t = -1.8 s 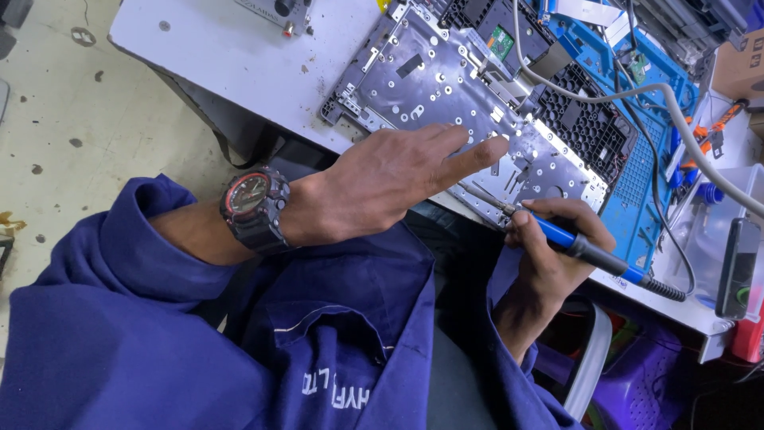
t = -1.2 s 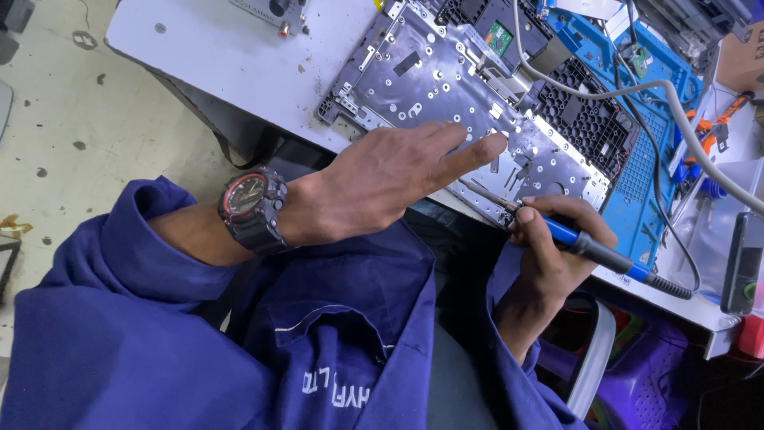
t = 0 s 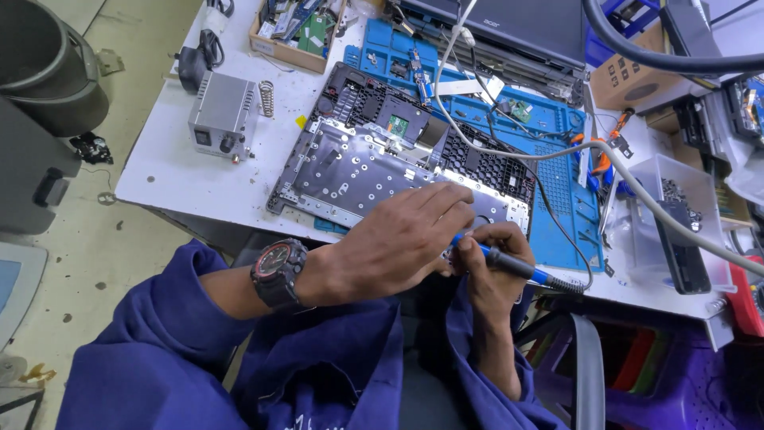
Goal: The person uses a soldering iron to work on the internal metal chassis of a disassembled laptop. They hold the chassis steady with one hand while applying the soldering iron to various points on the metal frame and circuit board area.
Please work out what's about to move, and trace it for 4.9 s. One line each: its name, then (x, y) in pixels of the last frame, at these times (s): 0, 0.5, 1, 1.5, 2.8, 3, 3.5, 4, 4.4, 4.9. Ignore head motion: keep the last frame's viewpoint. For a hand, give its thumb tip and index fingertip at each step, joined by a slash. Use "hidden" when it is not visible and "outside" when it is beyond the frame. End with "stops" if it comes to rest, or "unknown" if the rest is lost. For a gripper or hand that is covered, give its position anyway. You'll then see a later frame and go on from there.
left hand: (457, 262)/(464, 224) (433, 242)/(474, 210) (433, 234)/(457, 226) (401, 277)/(440, 180) (353, 228)/(401, 189) stops
right hand: (465, 238)/(476, 241) (469, 240)/(476, 242) (473, 239)/(486, 249) (455, 242)/(474, 236) (451, 246)/(462, 241) (461, 243)/(470, 240) (440, 255)/(452, 251) stops

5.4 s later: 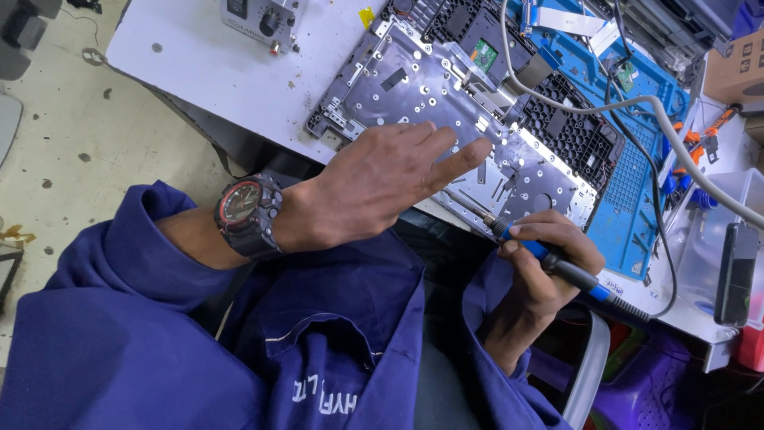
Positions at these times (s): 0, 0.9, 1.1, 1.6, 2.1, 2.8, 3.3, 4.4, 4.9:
blue and black soldering iron: (549, 259) (554, 260) (551, 261) (554, 258) (553, 258) (550, 259) (556, 262) (667, 302) (711, 256)
left hand: (402, 171)/(487, 143) (402, 171)/(490, 143) (399, 172)/(488, 143) (402, 169)/(490, 143) (401, 171)/(490, 143) (401, 171)/(490, 144) (403, 170)/(490, 143) (407, 180)/(443, 188) (405, 185)/(459, 175)
right hand: (506, 237)/(518, 236) (508, 239)/(519, 236) (506, 239)/(517, 235) (511, 237)/(520, 236) (510, 236)/(519, 237) (507, 238)/(516, 236) (512, 238)/(520, 238) (632, 272)/(637, 264) (699, 226)/(709, 229)

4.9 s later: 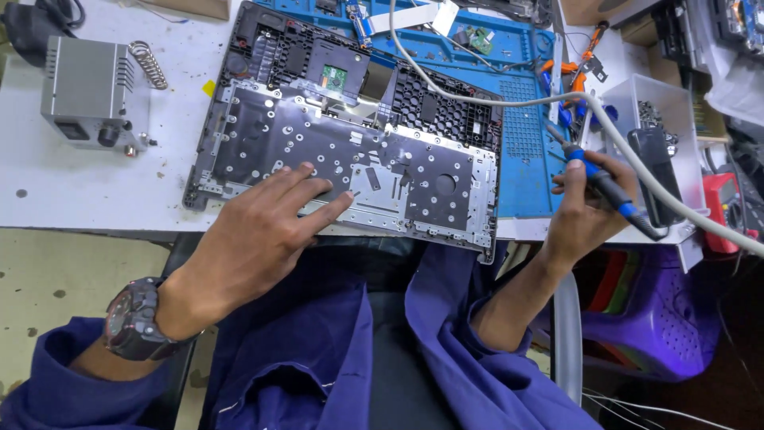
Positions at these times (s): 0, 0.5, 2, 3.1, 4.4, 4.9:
blue and black soldering iron: (599, 180) (568, 177) (574, 189) (566, 201) (459, 227) (457, 222)
left hand: (305, 224)/(346, 197) (307, 231)/(334, 198) (305, 236)/(332, 199) (308, 235)/(333, 201) (304, 206)/(317, 223) (314, 203)/(315, 224)
right hand: (579, 158)/(588, 157) (552, 163)/(562, 153) (560, 160)/(565, 174) (542, 185)/(553, 179) (412, 220)/(420, 211) (412, 215)/(419, 209)

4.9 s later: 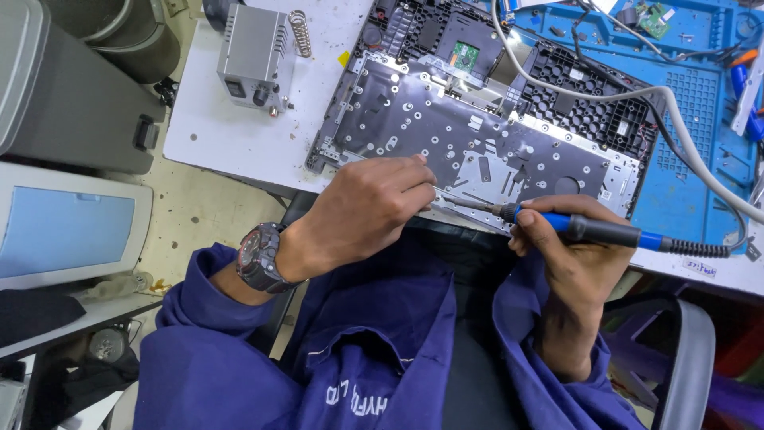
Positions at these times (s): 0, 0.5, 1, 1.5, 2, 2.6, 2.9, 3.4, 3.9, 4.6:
blue and black soldering iron: (575, 228) (576, 231) (574, 232) (577, 236) (568, 237) (570, 234) (567, 233) (574, 231) (571, 233) (598, 229)
left hand: (419, 180)/(416, 200) (421, 180)/(417, 199) (421, 179)/(417, 199) (419, 179)/(416, 200) (422, 179)/(418, 199) (424, 180)/(417, 199) (422, 180)/(417, 199) (426, 187)/(416, 200) (421, 180)/(417, 198) (538, 223)/(573, 177)
right hand: (522, 211)/(531, 205) (524, 212)/(529, 206) (518, 215)/(526, 209) (522, 215)/(531, 209) (513, 217)/(523, 210) (514, 216)/(523, 208) (511, 216)/(522, 207) (518, 213)/(527, 206) (517, 214)/(525, 208) (565, 215)/(571, 209)

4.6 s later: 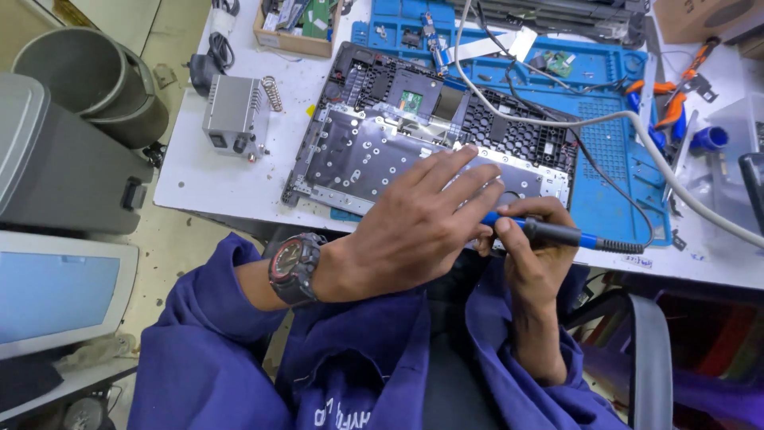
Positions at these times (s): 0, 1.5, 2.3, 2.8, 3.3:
blue and black soldering iron: (530, 228) (515, 235) stops
left hand: (478, 227)/(498, 186) (455, 202)/(469, 199) (456, 221)/(479, 201) (455, 212)/(469, 202) (438, 284)/(429, 282)
right hand: (502, 219)/(508, 215) (485, 223)/(496, 221) (489, 222)/(500, 220) (486, 222)/(495, 219) (486, 228)/(495, 222)

